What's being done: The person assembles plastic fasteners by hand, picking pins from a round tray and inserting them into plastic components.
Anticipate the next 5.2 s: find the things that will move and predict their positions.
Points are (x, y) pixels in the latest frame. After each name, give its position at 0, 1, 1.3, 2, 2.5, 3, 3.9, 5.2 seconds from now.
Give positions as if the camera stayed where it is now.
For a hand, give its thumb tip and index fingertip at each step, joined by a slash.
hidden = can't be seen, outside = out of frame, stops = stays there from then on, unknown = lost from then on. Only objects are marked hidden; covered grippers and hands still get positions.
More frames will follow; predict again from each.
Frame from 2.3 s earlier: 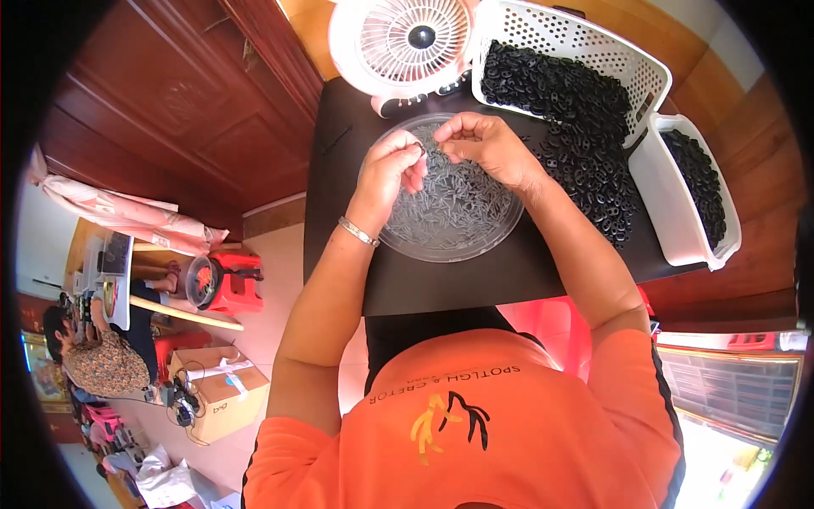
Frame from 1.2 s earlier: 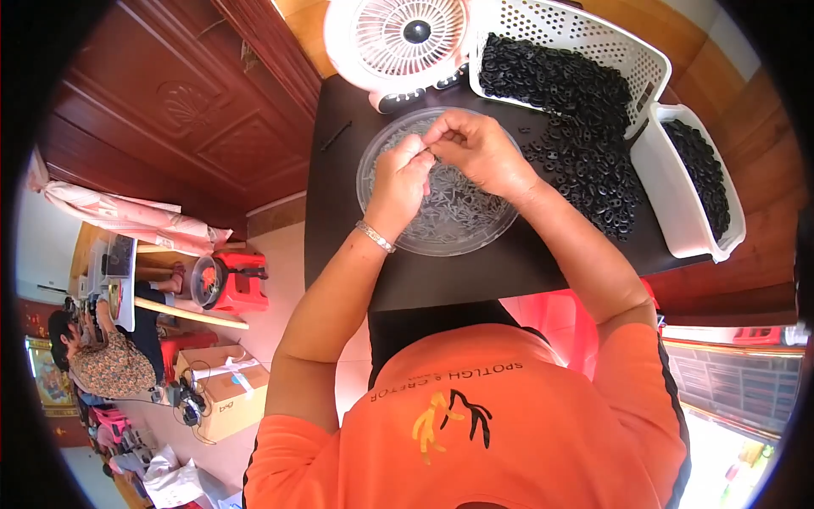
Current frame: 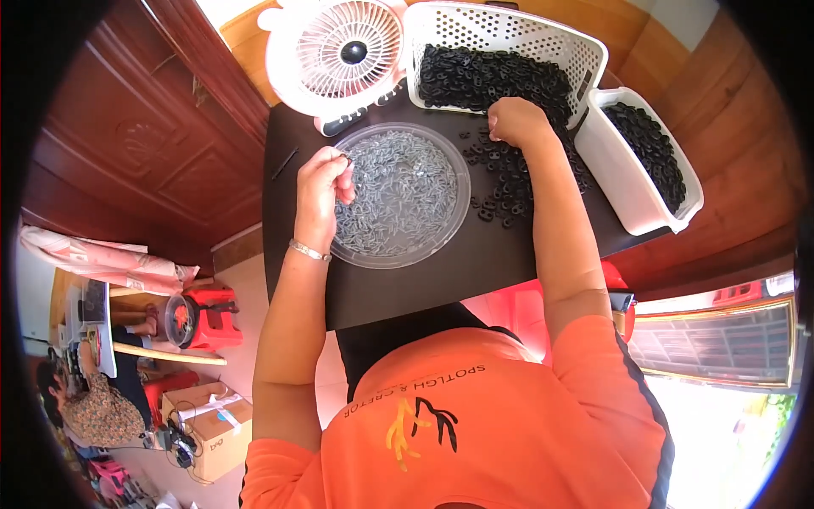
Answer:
black plastic ring piece: (347, 159) (362, 160) (360, 159) (372, 167) (350, 160) (367, 166) (365, 162) (362, 158)
left hand: (341, 159)/(346, 169) (353, 159)/(362, 168) (350, 160)/(362, 168) (361, 163)/(375, 167) (342, 158)/(351, 166) (362, 161)/(367, 174) (363, 165)/(367, 179) (360, 165)/(368, 169)
right hand: (497, 136)/(499, 130) (380, 157)/(371, 147) (376, 154)/(369, 149) (378, 144)/(371, 138) (378, 156)/(375, 145) (387, 144)/(378, 138) (379, 162)/(370, 151) (370, 175)/(364, 150)

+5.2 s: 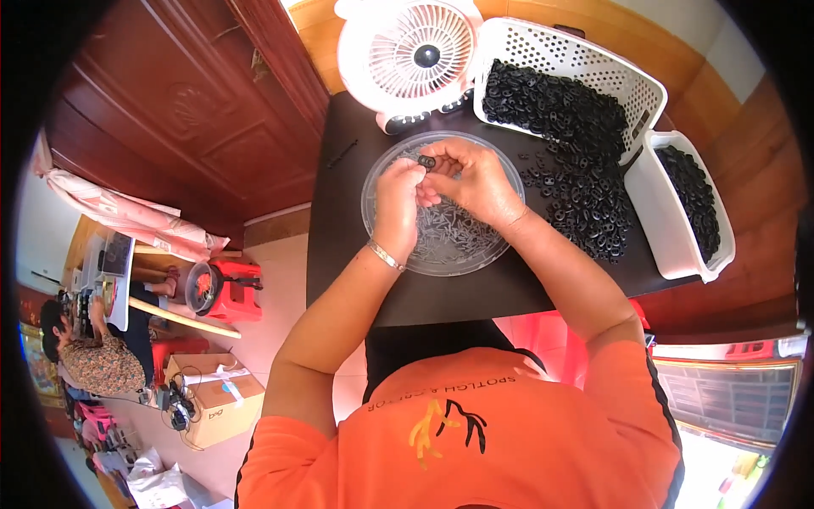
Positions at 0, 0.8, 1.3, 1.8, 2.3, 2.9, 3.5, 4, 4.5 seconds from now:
black plastic ring piece: (424, 163) (428, 174) (429, 180) (434, 172) hidden hidden hidden hidden hidden
black plastic ring piece: (429, 162) (432, 173) (434, 179) (438, 172) hidden hidden hidden hidden hidden
right hand: (429, 181)/(427, 155) (429, 191)/(427, 163) (433, 191)/(430, 170) (429, 183)/(432, 174) (686, 110)/(696, 98) (542, 150)/(539, 141) (542, 151)/(544, 146) (431, 168)/(427, 161) (435, 175)/(427, 162)

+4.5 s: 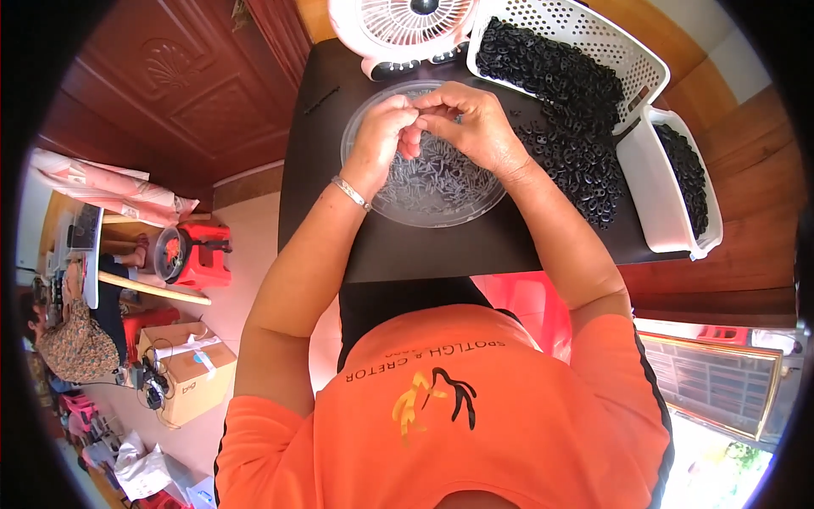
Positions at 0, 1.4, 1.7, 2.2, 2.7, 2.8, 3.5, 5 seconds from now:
black plastic ring piece: (418, 117) (430, 126) (426, 116) (433, 126) (421, 118) (419, 117) (431, 129) (437, 123)
left hand: (412, 109)/(415, 122) (425, 123)/(425, 133) (421, 116)/(421, 127) (427, 125)/(424, 138) (414, 116)/(419, 126) (416, 118)/(418, 123) (426, 124)/(426, 135) (431, 120)/(437, 133)
right hand: (425, 120)/(417, 106) (431, 111)/(439, 133) (433, 106)/(439, 126) (432, 113)/(437, 134) (442, 104)/(445, 119) (449, 93)/(453, 114) (429, 116)/(435, 137) (442, 120)/(445, 133)

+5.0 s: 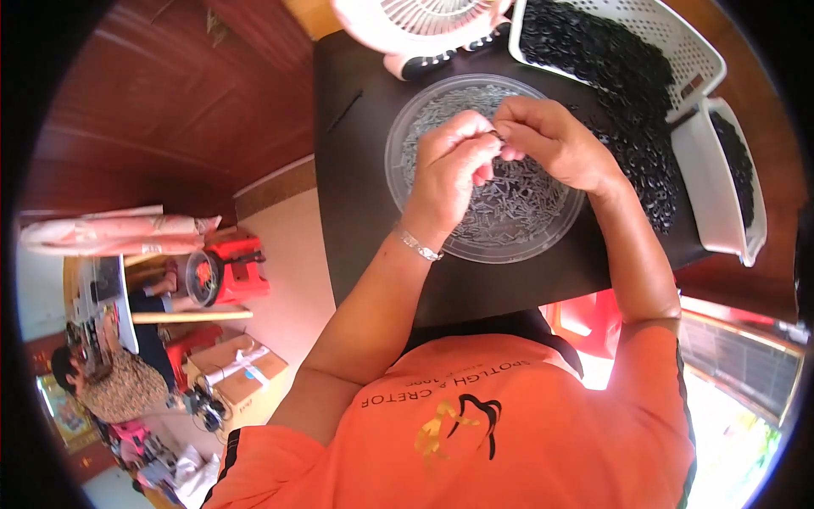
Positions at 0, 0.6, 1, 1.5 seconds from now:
left hand: (491, 135)/(498, 150) (471, 117)/(472, 129) (445, 124)/(446, 138) (451, 122)/(445, 146)
right hand: (501, 132)/(505, 146) (498, 125)/(504, 132) (475, 136)/(487, 136) (468, 142)/(478, 136)

